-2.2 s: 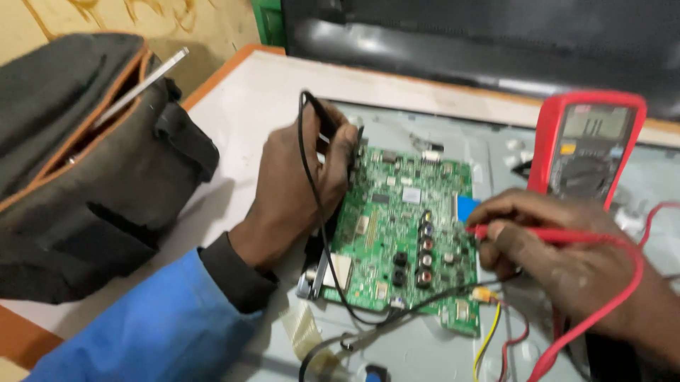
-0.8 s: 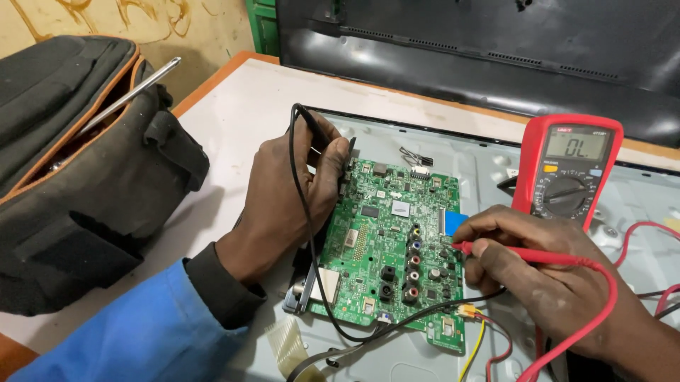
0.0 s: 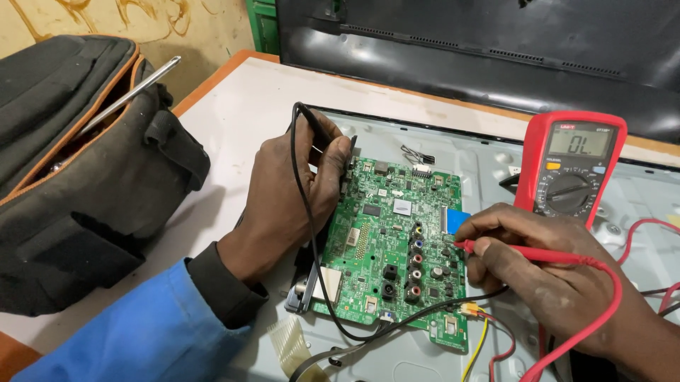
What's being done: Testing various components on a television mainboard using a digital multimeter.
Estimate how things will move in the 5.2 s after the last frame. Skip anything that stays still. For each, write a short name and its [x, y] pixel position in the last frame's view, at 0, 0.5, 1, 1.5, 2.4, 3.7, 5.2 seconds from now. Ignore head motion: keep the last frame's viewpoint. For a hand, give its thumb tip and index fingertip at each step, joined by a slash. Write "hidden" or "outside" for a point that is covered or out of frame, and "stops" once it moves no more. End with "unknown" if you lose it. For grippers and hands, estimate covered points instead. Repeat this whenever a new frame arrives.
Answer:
red multimeter test probe: [523, 253] [522, 252] [517, 245] [505, 244] [509, 240] [488, 262] [474, 246]
black multimeter test probe: [320, 131] [318, 130] [320, 133] [365, 174] [370, 179] [363, 180] [368, 191]
left hand: [341, 138]/[336, 140] [338, 139]/[336, 139] [341, 138]/[336, 145] [395, 187]/[392, 189] [394, 192]/[395, 187] [387, 175]/[394, 174] [390, 193]/[406, 185]
right hand: [485, 245]/[460, 251] [485, 245]/[459, 253] [476, 242]/[469, 247] [462, 242]/[455, 242] [470, 230]/[457, 223] [457, 248]/[452, 239] [439, 231]/[432, 223]

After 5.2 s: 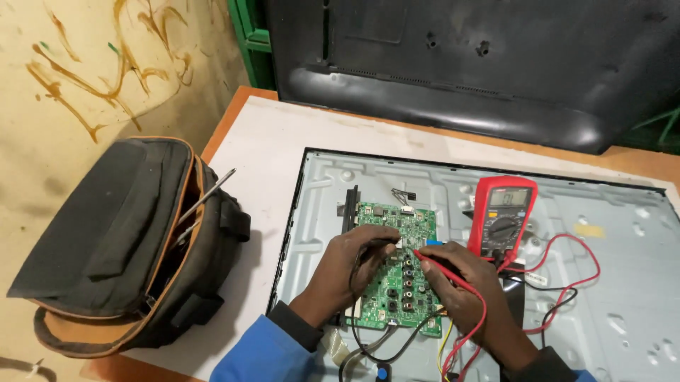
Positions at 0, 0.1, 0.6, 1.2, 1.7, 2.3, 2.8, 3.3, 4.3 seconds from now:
red multimeter test probe: [444, 271] [444, 271] [445, 273] [444, 270] [442, 269] [447, 263] [450, 257] [453, 252] [452, 251]
black multimeter test probe: [377, 243] [378, 243] [378, 243] [381, 235] [380, 236] [377, 234] [365, 229] [378, 249] [382, 246]
left hand: [392, 246]/[400, 236] [392, 246]/[400, 238] [395, 246]/[401, 238] [397, 237]/[399, 237] [396, 239]/[396, 240] [394, 245]/[393, 245] [383, 240]/[382, 237] [395, 264]/[396, 258] [398, 260]/[399, 254]
right hand: [423, 265]/[418, 252] [423, 265]/[418, 254] [423, 265]/[417, 255] [422, 265]/[417, 254] [421, 260]/[415, 251] [423, 259]/[415, 253] [429, 254]/[424, 249] stops

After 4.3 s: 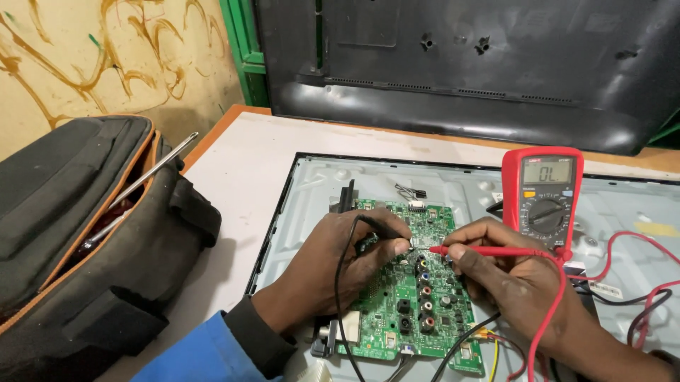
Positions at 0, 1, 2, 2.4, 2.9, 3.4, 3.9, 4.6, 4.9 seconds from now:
red multimeter test probe: [482, 250] [482, 252] [484, 255] [482, 253] [489, 243] [488, 241] [498, 236] stops
black multimeter test probe: [385, 228] [385, 228] [384, 226] [386, 227] [383, 227] [382, 225] [385, 226] [343, 192] [326, 184]
left hand: [408, 240]/[410, 244] [414, 239]/[412, 245] [413, 241]/[411, 244] [415, 242]/[411, 242] [410, 239]/[408, 243] [411, 240]/[408, 244] [414, 244]/[414, 240] [370, 205]/[364, 220] [349, 192]/[347, 198]
right hand: [453, 250]/[447, 252] [451, 250]/[447, 256] [448, 251]/[443, 257] [448, 251]/[444, 254] [465, 238]/[440, 242] [468, 234]/[444, 249] [473, 228]/[464, 262] stops

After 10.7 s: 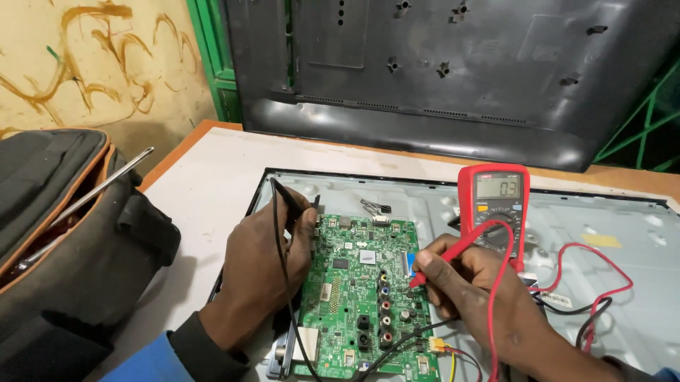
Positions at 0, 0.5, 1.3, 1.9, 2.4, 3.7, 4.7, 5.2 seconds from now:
red multimeter test probe: [450, 253] [448, 255] [445, 258] [446, 258] [446, 255] [445, 255] [440, 291] [439, 290]
right hand: [420, 256]/[427, 285] [413, 263]/[422, 292] [412, 263]/[420, 293] [412, 263]/[420, 291] [414, 264]/[424, 294] [412, 260]/[419, 289] [401, 305]/[411, 331] [400, 302]/[412, 331]

